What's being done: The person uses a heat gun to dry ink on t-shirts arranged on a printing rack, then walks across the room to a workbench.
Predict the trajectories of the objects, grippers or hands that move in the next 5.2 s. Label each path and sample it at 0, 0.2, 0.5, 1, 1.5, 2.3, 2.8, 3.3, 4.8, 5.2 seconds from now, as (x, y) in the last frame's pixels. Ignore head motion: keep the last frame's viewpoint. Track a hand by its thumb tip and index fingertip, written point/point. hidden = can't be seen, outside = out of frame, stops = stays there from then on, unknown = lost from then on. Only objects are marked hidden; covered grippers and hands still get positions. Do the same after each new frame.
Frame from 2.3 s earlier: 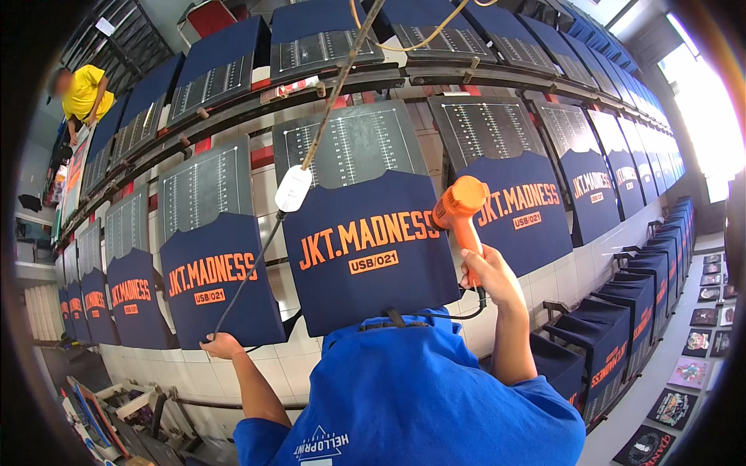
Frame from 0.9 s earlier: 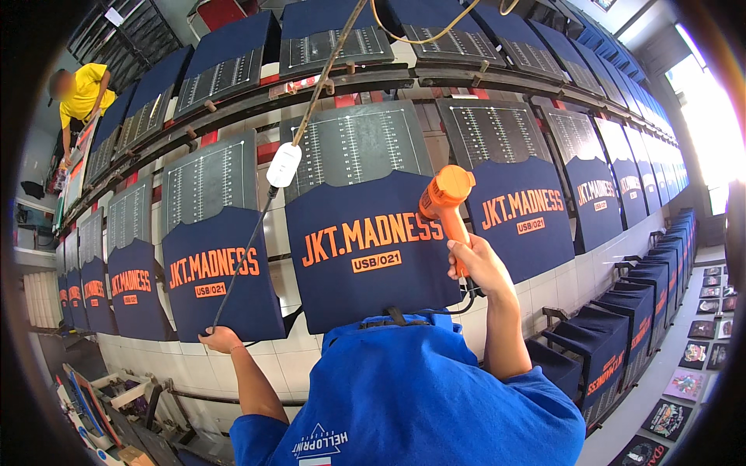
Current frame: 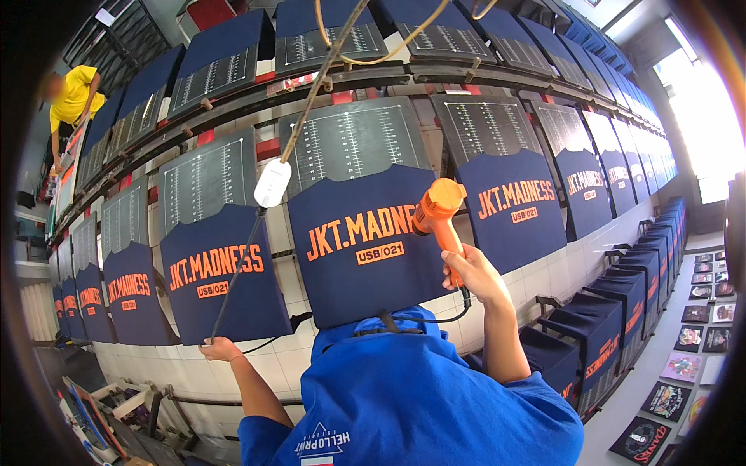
orange heat gun: (439, 212) (425, 213) (421, 188) (414, 205) (404, 215) (383, 193) (395, 219) (372, 202) (355, 234) (341, 216)
power cord with white socket: (273, 184) (259, 194) (268, 181) (251, 191) (250, 182) (255, 183) (259, 184) (247, 185) (251, 164) (258, 159)
left hand: (204, 339)/(199, 346) (198, 340)/(198, 349) (189, 333)/(188, 345) (187, 332)/(183, 340) (188, 333)/(183, 340) (188, 334)/(183, 341) (188, 334)/(183, 341) (187, 330)/(182, 339) (181, 326)/(186, 331) (181, 325)/(186, 330)
right hand: (443, 253)/(443, 259) (434, 254)/(434, 260) (424, 226)/(423, 233) (420, 245)/(421, 252) (412, 258)/(414, 264) (391, 233)/(393, 240) (404, 263)/(408, 269) (382, 247)/(387, 253) (364, 279)/(370, 283) (351, 259)/(355, 263)

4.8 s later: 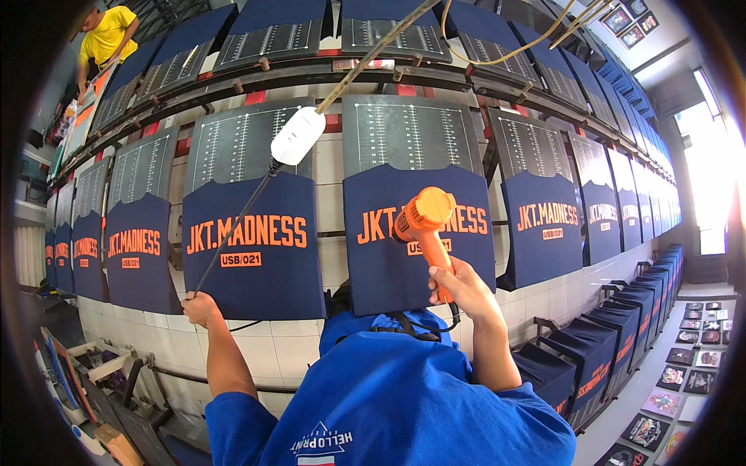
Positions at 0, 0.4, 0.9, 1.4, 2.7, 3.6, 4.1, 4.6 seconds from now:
orange heat gun: (427, 223) (416, 203) (402, 192) (394, 209) (383, 197) (444, 235) (440, 238) (456, 238)
power cord with white socket: (297, 136) (307, 132) (314, 135) (317, 132) (322, 129) (305, 126) (290, 124) (287, 124)
right hand: (432, 268)/(431, 273) (421, 246)/(420, 251) (405, 236)/(407, 243) (402, 255)/(406, 260) (391, 241)/(395, 245) (448, 279)/(447, 280) (448, 282)/(448, 287) (463, 281)/(463, 286)

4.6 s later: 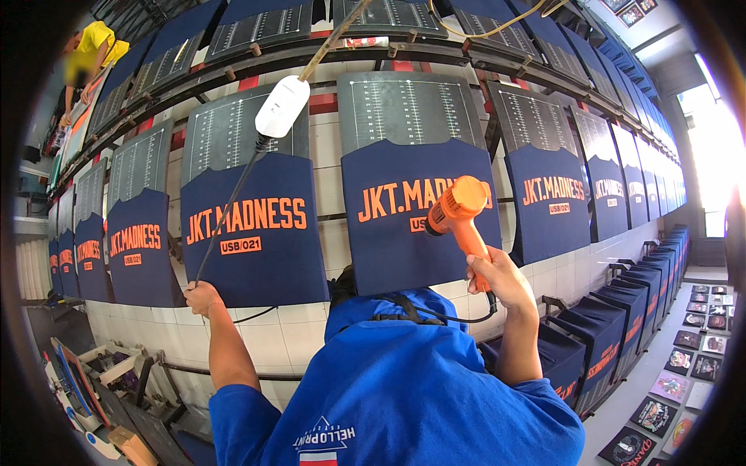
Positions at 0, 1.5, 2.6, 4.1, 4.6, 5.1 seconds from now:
orange heat gun: (459, 212) (393, 202) (282, 182) (271, 197) (251, 185) (257, 210)
power cord with white socket: (282, 107) (104, 159) (152, 179) (177, 175) (178, 173) (189, 177)
left hand: (191, 283)/(193, 291) (124, 308)/(125, 310) (124, 295)/(125, 299) (127, 296)/(136, 305) (128, 298)/(137, 305) (126, 296)/(125, 307)
right hand: (469, 257)/(468, 262) (398, 250)/(397, 256) (273, 226)/(282, 233) (265, 242)/(272, 247) (247, 225)/(256, 233) (254, 257)/(263, 264)

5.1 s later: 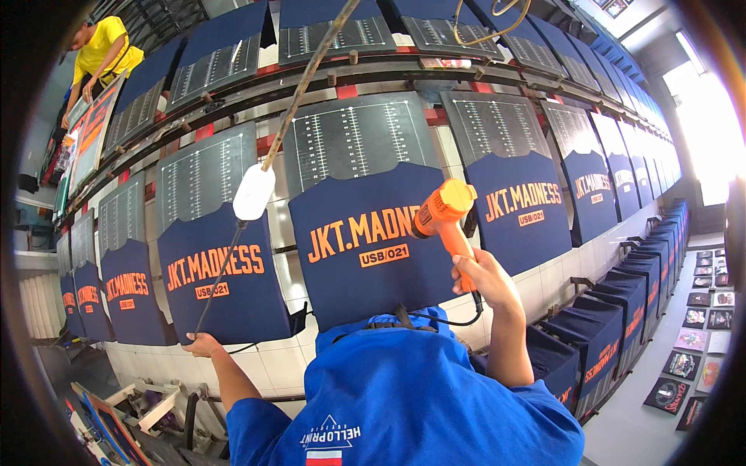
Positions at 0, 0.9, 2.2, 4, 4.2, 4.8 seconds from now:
orange heat gun: (448, 214) (427, 197) (415, 195) (384, 217) (380, 203) (366, 211)
power cord with white socket: (254, 192) (167, 210) (240, 191) (271, 141) (279, 148) (275, 145)
left hand: (186, 334)/(183, 346) (159, 328)/(172, 332) (173, 330)/(174, 339) (180, 326)/(181, 335) stops
right hand: (455, 257)/(454, 263) (435, 240)/(434, 247) (419, 234)/(416, 243) (391, 260)/(392, 264) (387, 244)/(388, 247) (377, 253)/(378, 257)

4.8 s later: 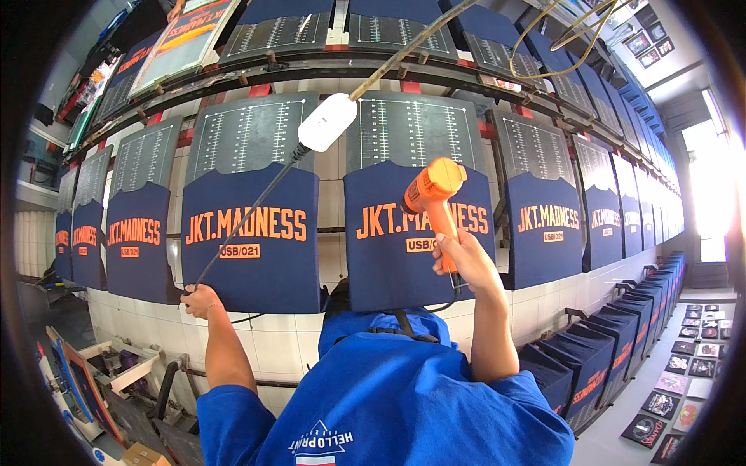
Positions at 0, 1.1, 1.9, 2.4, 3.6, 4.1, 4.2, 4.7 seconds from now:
orange heat gun: (435, 196) (419, 218) (404, 191) (390, 190) (378, 220) (381, 190) (382, 190) (442, 231)
power cord with white socket: (326, 122) (344, 125) (354, 128) (351, 120) (361, 114) (368, 122) (362, 122) (346, 127)
right hand: (440, 235)/(436, 241) (426, 264)/(426, 268) (411, 233)/(412, 239) (398, 235)/(401, 239) (389, 265)/(393, 270) (385, 234)/(388, 240) (383, 236)/(386, 241) (440, 274)/(438, 280)

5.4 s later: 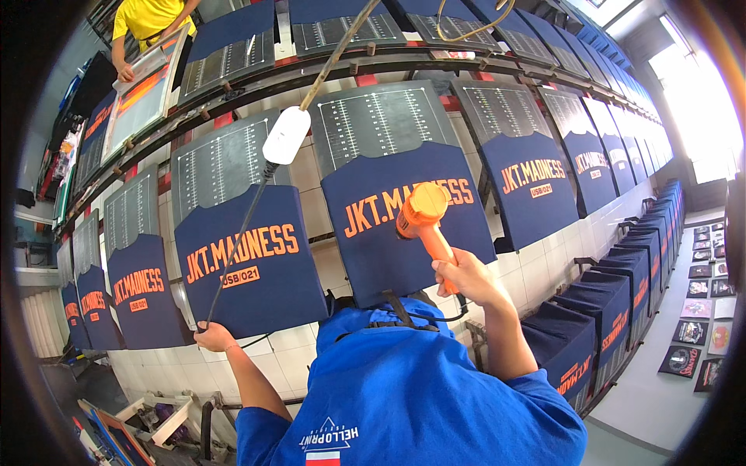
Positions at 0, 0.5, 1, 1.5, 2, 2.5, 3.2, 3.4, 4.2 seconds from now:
orange heat gun: (424, 218) (438, 213) (450, 211) (469, 210) (430, 212) (292, 218) (281, 221) (281, 222) (282, 232)
power cord with white socket: (287, 136) (288, 134) (288, 135) (274, 136) (218, 168) (71, 115) (131, 283) (144, 258) (183, 207)
left hand: (197, 322)/(198, 332) (198, 323)/(198, 331) (198, 323)/(197, 330) (198, 320)/(197, 330) (167, 337)/(170, 340) (86, 334)/(90, 337) (143, 363)/(149, 364) (140, 368)/(145, 368) (118, 329)/(128, 337)
right hand: (436, 261)/(436, 265) (447, 254)/(449, 259) (457, 249)/(457, 255) (471, 249)/(470, 254) (436, 257)/(433, 258) (295, 264)/(301, 270) (277, 263)/(286, 269) (278, 265)/(286, 269) (277, 278)/(284, 284)

